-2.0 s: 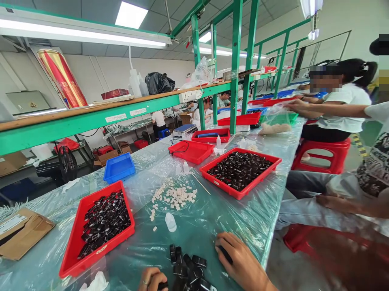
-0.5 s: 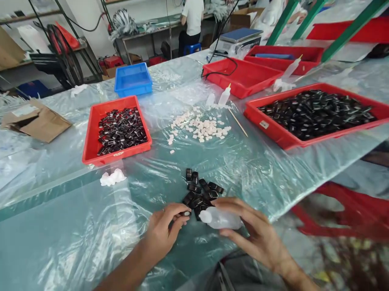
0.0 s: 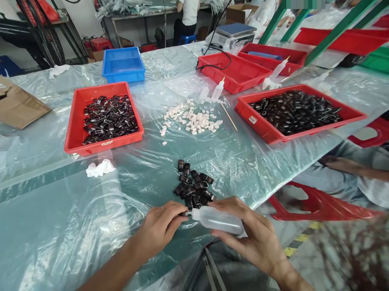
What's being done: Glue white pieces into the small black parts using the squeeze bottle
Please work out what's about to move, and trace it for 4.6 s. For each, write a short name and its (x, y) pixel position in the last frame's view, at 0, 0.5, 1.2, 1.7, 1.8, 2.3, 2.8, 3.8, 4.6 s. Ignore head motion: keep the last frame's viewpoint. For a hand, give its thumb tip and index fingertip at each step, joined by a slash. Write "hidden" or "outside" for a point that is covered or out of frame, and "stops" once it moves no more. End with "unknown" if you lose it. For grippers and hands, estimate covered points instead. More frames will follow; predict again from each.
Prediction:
translucent squeeze bottle: (219, 220) (225, 231) (227, 236) (229, 234) (227, 233) (232, 217) (226, 226) (229, 234) (225, 239)
small black plastic part: (184, 213) (188, 220) (190, 221) (192, 223) (190, 223) (191, 218) (187, 218) (188, 221) (188, 221)
left hand: (185, 217)/(191, 212) (189, 224)/(196, 218) (190, 224)/(196, 220) (190, 224)/(197, 221) (190, 225)/(196, 221) (190, 223)/(197, 214) (194, 222)/(195, 216) (194, 227)/(191, 220) (195, 226)/(190, 220)
right hand: (212, 227)/(210, 211) (221, 235)/(214, 221) (222, 241)/(212, 229) (223, 238)/(216, 227) (223, 236)/(217, 223) (225, 225)/(224, 212) (218, 233)/(220, 218) (218, 243)/(219, 221) (215, 251)/(211, 232)

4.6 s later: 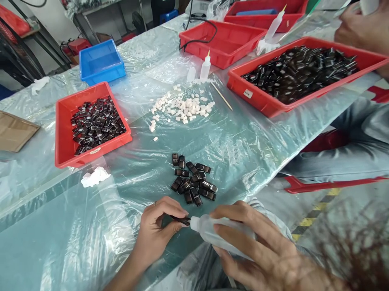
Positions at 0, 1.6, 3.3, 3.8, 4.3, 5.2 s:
translucent squeeze bottle: (222, 234) (205, 157) stops
small black plastic part: (183, 221) (170, 197) hidden hidden (146, 205) (181, 237)
left hand: (189, 225)/(185, 219) (165, 202)/(177, 194) unknown
right hand: (215, 245)/(204, 231) (183, 112)/(188, 117) (205, 193)/(190, 197) unknown

